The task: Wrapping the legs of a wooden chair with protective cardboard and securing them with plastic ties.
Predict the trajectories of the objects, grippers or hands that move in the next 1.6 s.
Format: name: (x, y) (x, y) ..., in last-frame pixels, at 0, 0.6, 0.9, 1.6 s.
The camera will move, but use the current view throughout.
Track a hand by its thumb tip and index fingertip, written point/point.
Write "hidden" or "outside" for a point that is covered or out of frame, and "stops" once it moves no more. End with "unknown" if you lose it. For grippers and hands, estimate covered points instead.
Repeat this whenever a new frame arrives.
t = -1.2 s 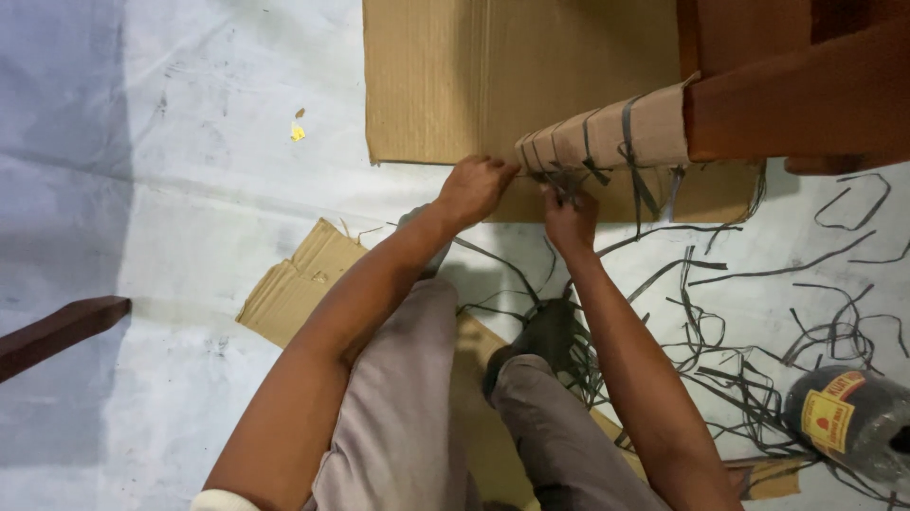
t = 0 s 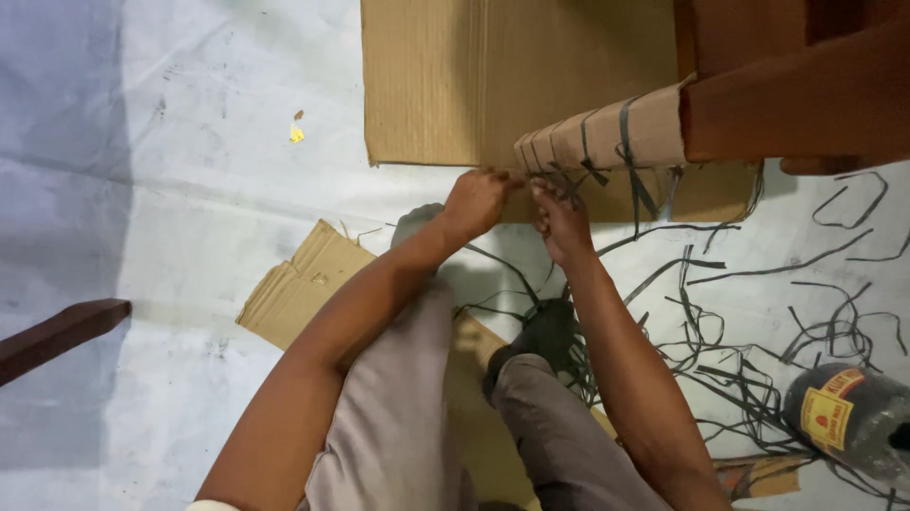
left hand: (505, 194)/(522, 184) (517, 180)/(514, 174) (522, 171)/(515, 170) (528, 165)/(520, 169)

